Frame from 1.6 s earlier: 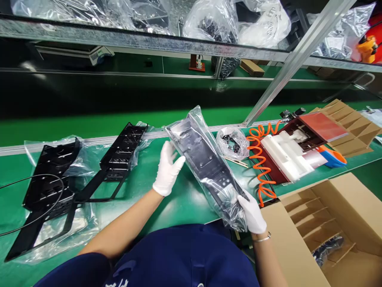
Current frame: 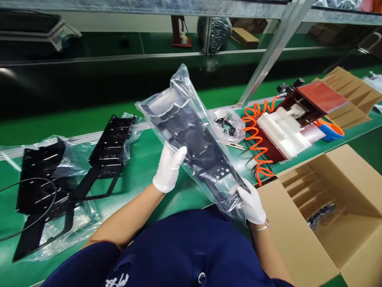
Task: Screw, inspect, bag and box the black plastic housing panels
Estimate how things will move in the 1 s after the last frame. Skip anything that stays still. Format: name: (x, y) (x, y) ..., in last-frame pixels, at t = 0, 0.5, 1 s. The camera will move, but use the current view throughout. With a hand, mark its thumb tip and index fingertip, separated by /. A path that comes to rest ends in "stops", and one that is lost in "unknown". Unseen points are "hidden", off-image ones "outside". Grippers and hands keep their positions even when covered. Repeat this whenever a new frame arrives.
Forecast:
black plastic housing panel: (200, 153) (203, 161) (204, 165)
clear plastic bag: (192, 142) (196, 152) (196, 155)
left hand: (187, 145)/(184, 130) (185, 140)/(176, 129) (185, 140)/(177, 127)

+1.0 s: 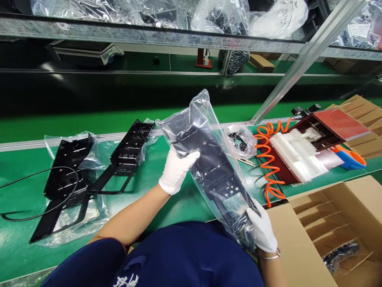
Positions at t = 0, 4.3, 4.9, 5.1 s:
black plastic housing panel: (127, 156) (125, 153) (194, 161) (224, 166)
left hand: (203, 150)/(195, 138) (123, 153)/(123, 148) (189, 157)/(180, 141) (185, 143)/(176, 131)

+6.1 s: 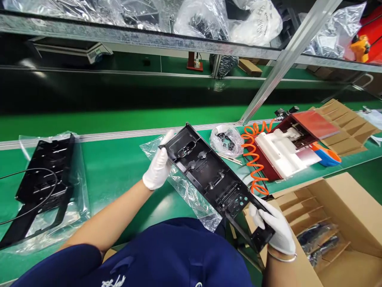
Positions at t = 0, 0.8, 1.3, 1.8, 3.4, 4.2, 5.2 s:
black plastic housing panel: (216, 182) (215, 179) (212, 177) (210, 174) (168, 166) (188, 177) (190, 177)
left hand: (162, 146)/(170, 130) (159, 150)/(166, 138) (153, 146)/(163, 138) (159, 143)/(163, 138) (138, 138)/(159, 134) (162, 141)/(178, 138) (162, 142)/(178, 138)
right hand: (259, 209)/(249, 203) (285, 199)/(254, 193) (292, 202)/(256, 187) (297, 200)/(257, 184) (221, 135)/(221, 138) (175, 141)/(180, 140) (175, 137)/(178, 131)

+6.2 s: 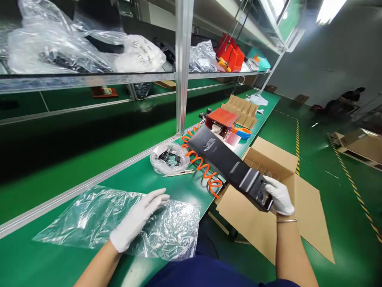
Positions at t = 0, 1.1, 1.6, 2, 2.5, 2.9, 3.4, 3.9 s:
black plastic housing panel: (230, 166) (252, 165) (232, 150) (227, 148) stops
small black plastic insert: (209, 144) (230, 148) hidden hidden hidden hidden hidden hidden
left hand: (161, 197)/(165, 191) (155, 199)/(157, 197) (157, 199)/(158, 197) (157, 200)/(157, 198) (155, 201)/(157, 199) stops
right hand: (260, 184)/(257, 179) (278, 170)/(281, 178) (251, 154)/(250, 155) unknown

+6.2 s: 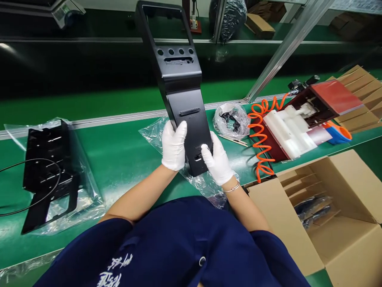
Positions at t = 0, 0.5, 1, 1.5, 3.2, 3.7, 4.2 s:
black plastic housing panel: (182, 94) (211, 85) (211, 82) (211, 82) (161, 83) (172, 102) hidden
small black plastic insert: (200, 155) (202, 153) (204, 150) (206, 147) hidden hidden hidden
left hand: (183, 120)/(185, 118) (210, 142)/(195, 118) (209, 142)/(192, 118) (194, 125)/(198, 112) (164, 101)/(183, 108) unknown
right hand: (203, 145)/(208, 131) (214, 137)/(225, 121) (214, 136)/(225, 120) (218, 134)/(225, 117) (191, 160)/(190, 149) (197, 161)/(192, 159) (238, 145)/(233, 139)

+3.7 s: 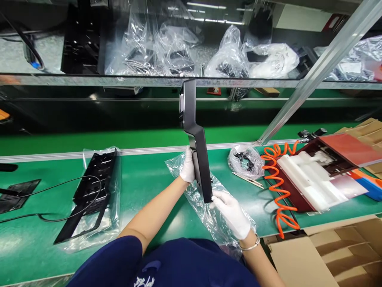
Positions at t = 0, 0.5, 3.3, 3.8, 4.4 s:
black plastic housing panel: (198, 143) hidden (270, 202) (306, 231) (280, 237)
clear plastic bag: (212, 203) (212, 203) (198, 186) (185, 172) (184, 171)
right hand: (212, 196)/(207, 194) (252, 185)/(246, 179) (333, 236)/(338, 231) outside (347, 279)/(349, 258)

